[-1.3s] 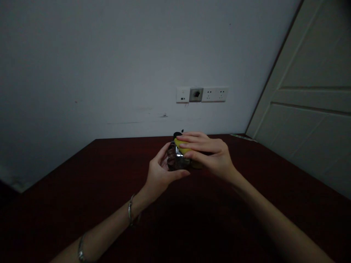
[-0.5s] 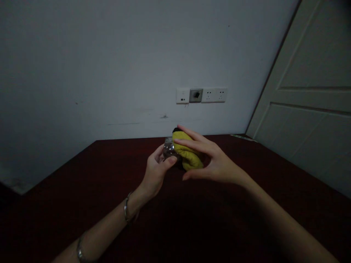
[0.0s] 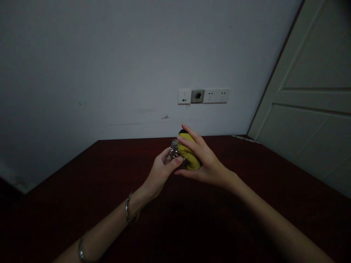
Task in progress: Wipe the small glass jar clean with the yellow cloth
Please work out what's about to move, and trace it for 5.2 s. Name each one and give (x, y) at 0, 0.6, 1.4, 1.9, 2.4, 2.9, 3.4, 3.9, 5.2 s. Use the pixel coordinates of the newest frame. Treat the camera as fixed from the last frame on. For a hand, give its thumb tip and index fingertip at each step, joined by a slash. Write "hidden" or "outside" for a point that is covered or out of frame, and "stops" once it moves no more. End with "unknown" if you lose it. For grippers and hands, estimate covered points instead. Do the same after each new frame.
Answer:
small clear glass jar: (175, 152) (179, 156) (177, 162) (176, 161) (178, 161) (178, 163) (176, 161) (176, 165) (172, 166)
yellow cloth: (189, 153) (193, 151) (192, 161) (188, 159) (191, 161) (192, 159) (190, 161) (191, 166) (183, 163)
left hand: (182, 157)/(183, 147) (191, 176)/(182, 142) (190, 177)/(179, 145) (190, 173)/(179, 146) (192, 174)/(181, 149) (192, 176)/(181, 151) (189, 175)/(179, 149) (189, 182)/(178, 150) (190, 178)/(178, 150)
right hand: (179, 173)/(177, 138) (179, 166)/(187, 125) (187, 150)/(177, 137) (185, 161)/(173, 147) (187, 153)/(177, 143) (186, 157)/(177, 145) (184, 157)/(177, 144) (184, 153)/(176, 143) (180, 171)/(169, 156)

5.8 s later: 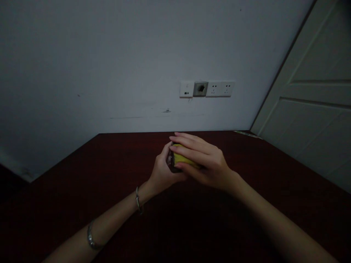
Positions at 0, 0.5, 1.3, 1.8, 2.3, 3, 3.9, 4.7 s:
small clear glass jar: (172, 160) (173, 161) (183, 168) (178, 164) (170, 160) (176, 161) stops
yellow cloth: (184, 157) (186, 157) (199, 160) (195, 157) (180, 158) (186, 150) (196, 159) (194, 158)
left hand: (191, 173)/(179, 142) (193, 176)/(179, 143) (197, 188)/(184, 144) (195, 180)/(181, 143) (190, 173)/(179, 143) (192, 171)/(180, 141) (195, 180)/(181, 143) (195, 178)/(180, 145)
right hand: (179, 165)/(169, 148) (181, 166)/(171, 150) (189, 156)/(178, 145) (185, 160)/(174, 147) (179, 170)/(168, 157) (181, 155)/(173, 144) (188, 151)/(181, 141) (188, 153)/(181, 142)

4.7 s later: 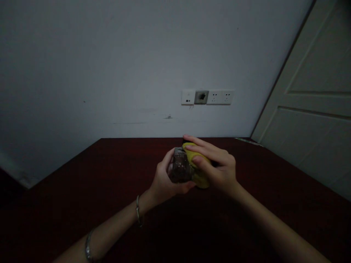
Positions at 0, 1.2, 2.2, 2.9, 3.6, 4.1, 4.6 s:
yellow cloth: (197, 164) (199, 167) (191, 161) (191, 160) (196, 160) (189, 155) (189, 157)
left hand: (198, 184)/(182, 151) (197, 184)/(182, 151) (194, 181)/(182, 151) (195, 178)/(185, 151) (197, 178)/(187, 153) (196, 174)/(187, 155) (195, 176)/(186, 157)
right hand: (192, 159)/(185, 148) (192, 154)/(184, 145) (188, 172)/(180, 162) (188, 172)/(180, 162) (188, 161)/(182, 153) (186, 169)/(177, 164) (185, 168)/(176, 163)

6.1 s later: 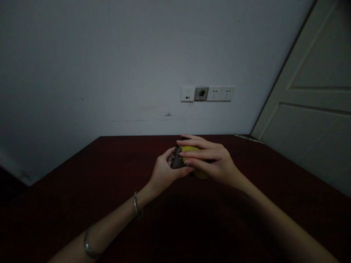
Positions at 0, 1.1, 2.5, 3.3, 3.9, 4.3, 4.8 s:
small clear glass jar: (177, 159) (180, 161) (179, 160) (176, 155) (177, 156) (183, 154) (182, 157)
yellow cloth: (192, 156) (198, 164) (197, 164) (191, 158) (190, 156) (196, 153) (196, 154)
left hand: (194, 168)/(185, 151) (195, 174)/(185, 151) (196, 171)/(185, 152) (186, 159)/(186, 156) (186, 158)/(186, 155) (186, 173)/(185, 148) (189, 179)/(183, 148)
right hand: (187, 162)/(179, 154) (189, 154)/(183, 147) (189, 155)/(183, 150) (182, 186)/(177, 139) (181, 175)/(177, 137) (184, 167)/(183, 130) (183, 165)/(182, 132)

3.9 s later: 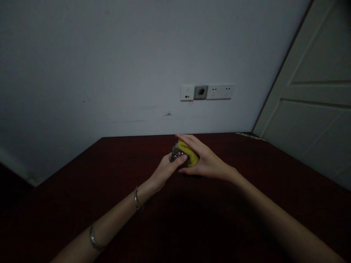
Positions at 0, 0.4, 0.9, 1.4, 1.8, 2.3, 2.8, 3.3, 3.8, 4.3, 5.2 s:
small clear glass jar: (177, 153) (183, 152) (182, 155) (180, 156) (178, 155) (175, 156) (177, 158) (181, 158) (183, 158) (183, 164) (180, 166)
yellow cloth: (189, 153) (195, 150) (195, 151) (194, 152) (192, 151) (190, 158) (193, 158) (196, 159) (199, 159) (201, 161) (191, 159)
left hand: (186, 155)/(186, 153) (186, 169)/(185, 146) (189, 175)/(183, 146) (190, 176)/(182, 149) (189, 171)/(179, 146) (188, 167)/(179, 145) (192, 172)/(180, 144) (194, 175)/(181, 145) (195, 175)/(182, 144) (197, 179)/(185, 146) (193, 176)/(182, 149)
right hand: (181, 172)/(176, 135) (183, 164)/(183, 128) (183, 162)/(181, 130) (181, 165)/(179, 131) (182, 166)/(179, 131) (184, 154)/(179, 141) (186, 154)/(179, 144) (189, 147)/(182, 139) (190, 146)/(183, 139) (188, 153)/(178, 147) (183, 162)/(172, 158)

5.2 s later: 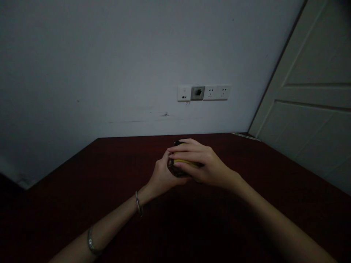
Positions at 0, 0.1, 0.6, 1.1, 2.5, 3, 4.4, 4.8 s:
small clear glass jar: (176, 167) (175, 167) (173, 166) (177, 166) (175, 161) (179, 162) (182, 162) (170, 162)
yellow cloth: (186, 161) (187, 159) (182, 156) (187, 157) (191, 160) (193, 161) (195, 162) hidden
right hand: (178, 164)/(167, 160) (179, 163)/(168, 159) (179, 165)/(168, 161) (181, 163)/(171, 159) (182, 157)/(174, 150) (184, 154)/(175, 148) (186, 151)/(176, 143) (177, 170)/(166, 162)

